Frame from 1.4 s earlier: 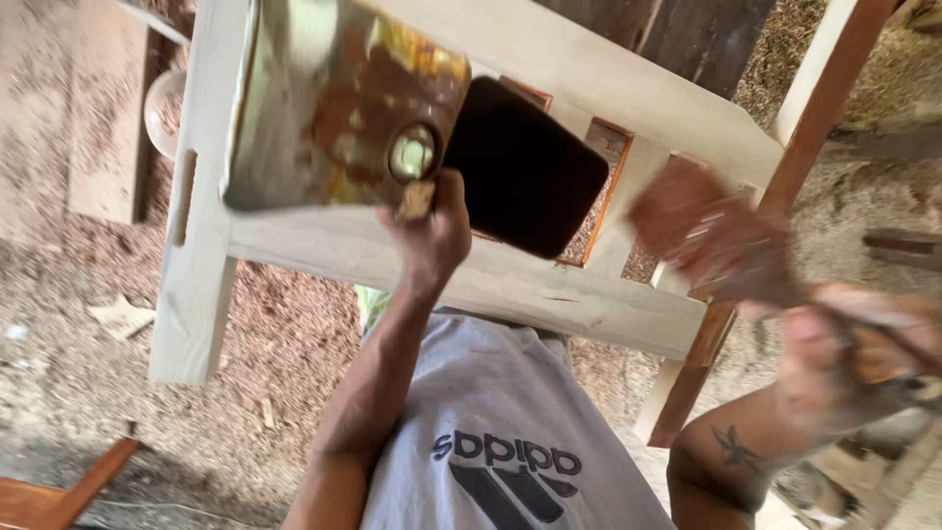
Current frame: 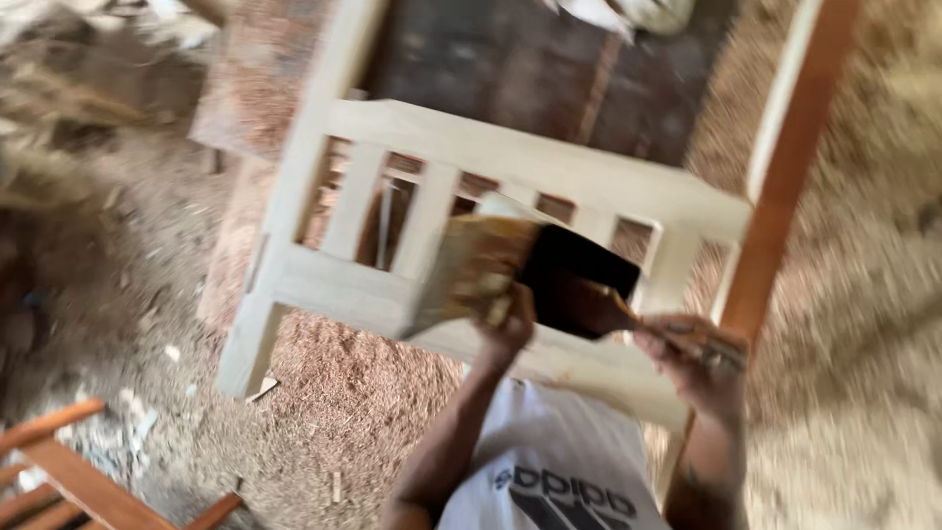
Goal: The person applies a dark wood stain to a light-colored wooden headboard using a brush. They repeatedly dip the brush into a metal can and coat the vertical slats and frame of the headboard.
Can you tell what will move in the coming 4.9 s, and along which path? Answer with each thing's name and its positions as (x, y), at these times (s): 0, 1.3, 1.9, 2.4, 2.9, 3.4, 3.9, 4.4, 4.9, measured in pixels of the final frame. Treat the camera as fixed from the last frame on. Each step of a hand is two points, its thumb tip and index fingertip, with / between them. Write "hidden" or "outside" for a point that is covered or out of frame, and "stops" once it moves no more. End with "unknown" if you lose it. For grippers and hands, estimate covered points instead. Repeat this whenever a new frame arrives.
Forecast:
metal stain can with open lid: (545, 272) (485, 232) (495, 230) (497, 231) (491, 224) (451, 219) (425, 218) (423, 217) (416, 221)
paintbrush: (648, 327) (678, 268) (676, 275) (674, 272) (667, 267) (651, 259) (630, 270) (620, 282) (636, 257)
left hand: (521, 286)/(515, 282) (456, 241)/(456, 244) (462, 239)/(462, 247) (465, 239)/(465, 251) (460, 232)/(460, 241) (416, 220)/(385, 217) (391, 212)/(368, 198) (386, 209)/(358, 204) (383, 211)/(355, 203)
right hand: (648, 340)/(652, 324) (657, 272)/(668, 266) (649, 282)/(662, 273) (652, 277)/(666, 271) (655, 271)/(662, 269) (643, 271)/(647, 270) (629, 276)/(633, 276) (634, 265)/(619, 265) (638, 256)/(639, 250)

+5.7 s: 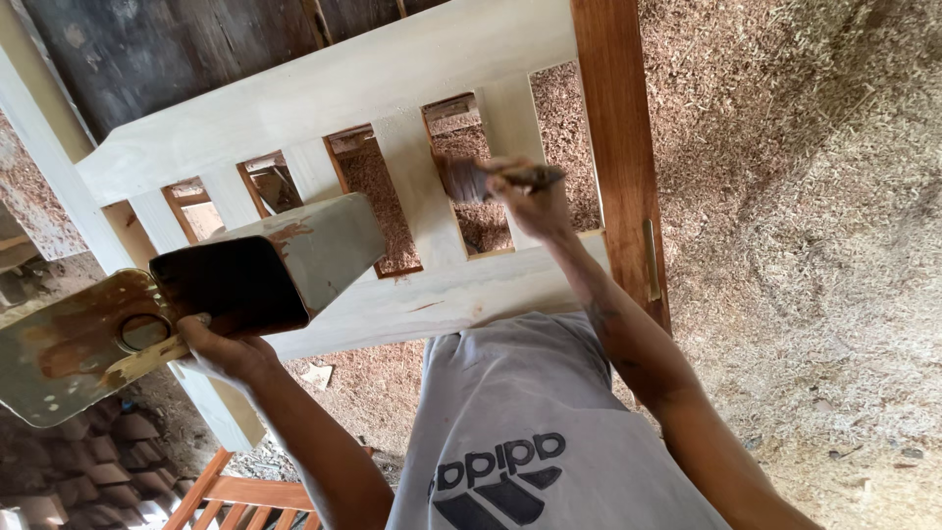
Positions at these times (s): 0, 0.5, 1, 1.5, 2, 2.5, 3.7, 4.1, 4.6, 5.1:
metal stain can with open lid: (250, 280) (247, 278) (249, 279) (251, 301) (257, 312) (268, 307) (277, 287) (242, 305) (228, 319) (228, 322)
paintbrush: (499, 178) (506, 219) (501, 201) (466, 198) (453, 194) (448, 199) (434, 197) (436, 190) (426, 206) (446, 176)
left hand: (194, 312)/(172, 306) (188, 307)/(162, 296) (194, 313)/(174, 312) (203, 340)/(183, 333) (218, 350)/(207, 350) (232, 350)/(229, 352) (261, 324)/(257, 326) (241, 324)/(247, 337) (230, 325)/(236, 332) (232, 326)/(233, 329)
right hand: (494, 180)/(494, 182) (493, 214)/(491, 203) (495, 204)/(497, 197) (456, 198)/(461, 198) (443, 196)/(454, 198) (441, 200)/(448, 198) (434, 203)/(445, 204) (445, 196)/(451, 200) (438, 231)/(442, 222) (445, 191)/(460, 186)

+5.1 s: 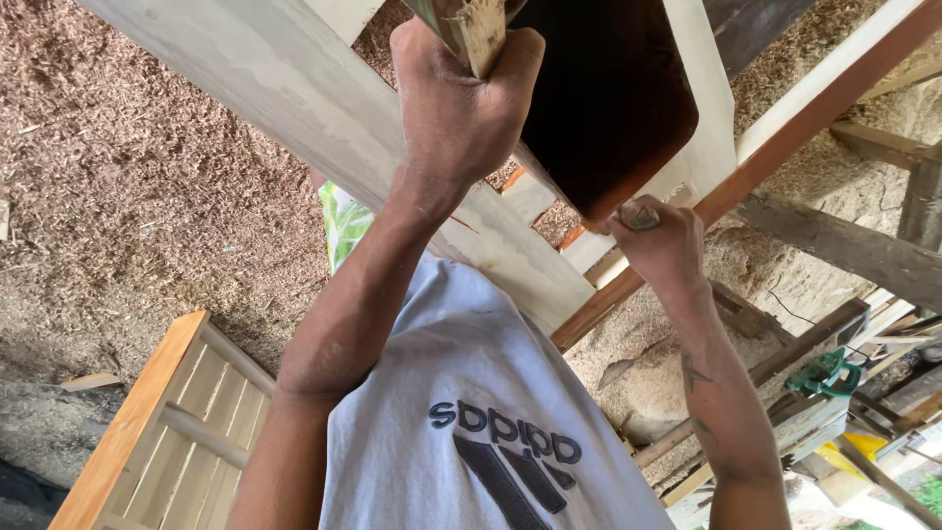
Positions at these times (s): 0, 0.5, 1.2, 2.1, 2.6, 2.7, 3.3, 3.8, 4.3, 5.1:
metal stain can with open lid: (589, 88) (601, 90) (616, 87) (613, 84) (610, 79) (605, 74) (602, 83) (598, 76) (600, 73) (587, 172)
paintbrush: (633, 218) (674, 184) (673, 199) (707, 163) (659, 216) (656, 209) (667, 215) (697, 182) (600, 236) (725, 370)
left hand: (516, 35)/(508, 40) (526, 37)/(504, 56) (539, 34)/(514, 54) (528, 37)/(516, 55) (529, 38)/(511, 63) (527, 36)/(514, 54) (521, 36)/(508, 63) (522, 45)/(505, 67) (515, 36)/(495, 62) (528, 162)/(528, 178)
right hand: (611, 214)/(624, 230) (653, 185)/(660, 213) (659, 184)/(668, 194) (705, 152)/(710, 181) (674, 164)/(672, 182) (665, 176)/(662, 191) (649, 189)/(658, 205) (681, 152)/(689, 162) (589, 226)/(605, 236) (707, 382)/(736, 364)

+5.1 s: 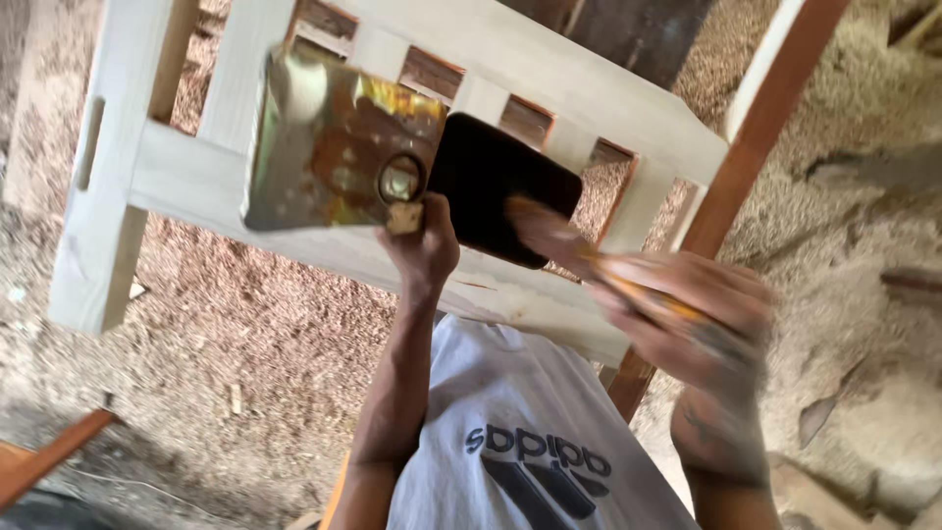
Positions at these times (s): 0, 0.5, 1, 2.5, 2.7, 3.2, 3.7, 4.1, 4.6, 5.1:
metal stain can with open lid: (483, 184) (535, 238) (554, 247) (565, 182) (549, 170) (552, 165) (558, 168) (552, 158) (548, 165) (531, 145)
paintbrush: (618, 280) (620, 294) (621, 305) (647, 289) (656, 288) (657, 289) (647, 290) (641, 278) (637, 272) (627, 268)
left hand: (434, 195)/(439, 206) (513, 273)/(522, 263) (517, 265)/(520, 258) (578, 179)/(528, 130) (561, 165)/(501, 116) (560, 164)/(507, 115) (568, 165)/(518, 114) (556, 155)/(508, 111) (552, 160)/(510, 113) (537, 139)/(481, 88)
right hand: (610, 297)/(623, 271) (523, 251)/(527, 249) (599, 303)/(612, 287) (642, 281)/(652, 285) (644, 286)/(656, 290) (648, 285)/(658, 288) (640, 281)/(653, 285) (627, 276)/(642, 283) (620, 271)/(634, 275) (613, 267)/(623, 270)

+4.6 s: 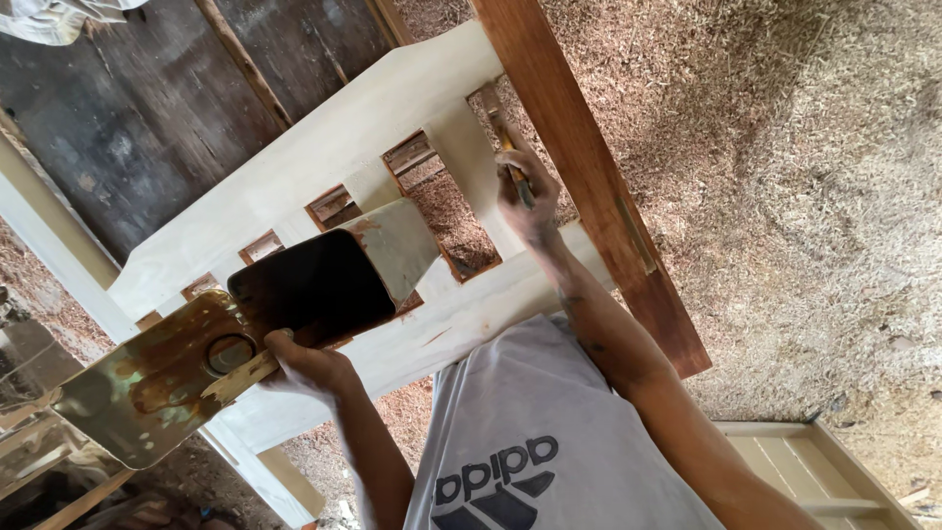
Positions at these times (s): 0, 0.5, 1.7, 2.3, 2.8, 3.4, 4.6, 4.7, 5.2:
metal stain can with open lid: (315, 289) (302, 292) (294, 323) (292, 323) (291, 330) (294, 332) (305, 345) (308, 353) (342, 363)
paintbrush: (508, 144) (505, 148) (495, 139) (510, 196) (507, 204) (524, 231) (522, 222) (514, 223) (513, 213)
left hand: (279, 331)/(256, 335) (267, 333)/(242, 346) (256, 359)/(236, 349) (248, 364)/(225, 357) (247, 371)/(229, 353) (245, 376)/(237, 351) (260, 393)/(257, 371) (265, 399)/(267, 382) (324, 413)/(323, 418)
right hand: (501, 163)/(502, 158) (499, 164)/(498, 161) (497, 143)/(500, 142) (515, 201)/(513, 198) (508, 213)/(507, 209) (518, 234)/(513, 230) (517, 233)/(517, 238) (505, 232)/(512, 234) (505, 230)/(505, 225)

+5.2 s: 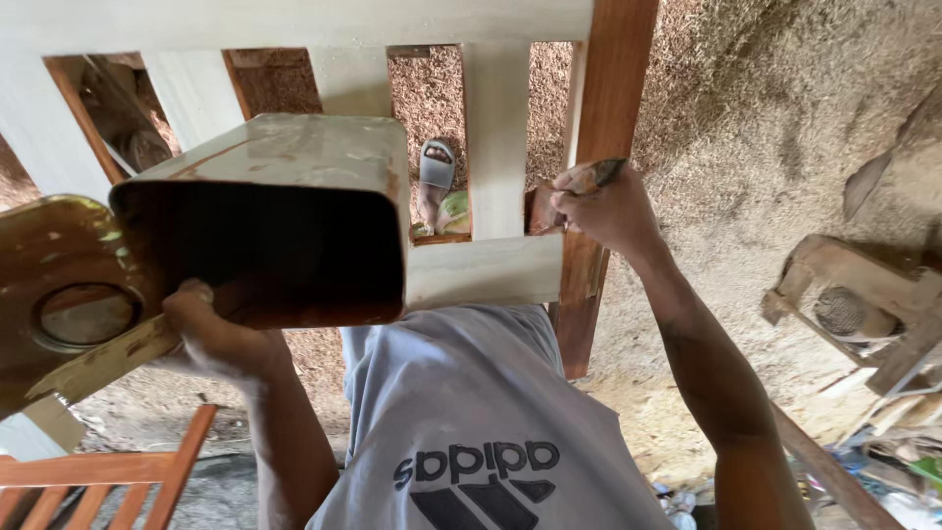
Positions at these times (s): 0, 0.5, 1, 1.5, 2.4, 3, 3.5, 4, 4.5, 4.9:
metal stain can with open lid: (262, 233) (288, 236) (306, 230) (306, 221) (428, 218) (552, 251) (592, 310) (556, 251) (566, 270) (530, 265)
paintbrush: (574, 188) (561, 190) (570, 177) (572, 180) (727, 369) hidden hidden (648, 370) (698, 350) (884, 212)
left hand: (199, 290)/(197, 296) (213, 293)/(224, 300) (229, 283)/(229, 282) (229, 270)/(226, 276) (372, 245)/(365, 245) (551, 302)/(552, 315) (563, 348)/(592, 317) (514, 299)/(519, 302) (512, 307)/(519, 314) (482, 305)/(485, 309)
right hand: (555, 199)/(553, 193) (554, 195)/(556, 187) (558, 188)/(556, 188) (556, 188)/(556, 181) (725, 400)/(743, 383) (571, 275)/(576, 264) (579, 272)/(582, 257) (639, 382)/(639, 363) (717, 365)/(716, 360) outside

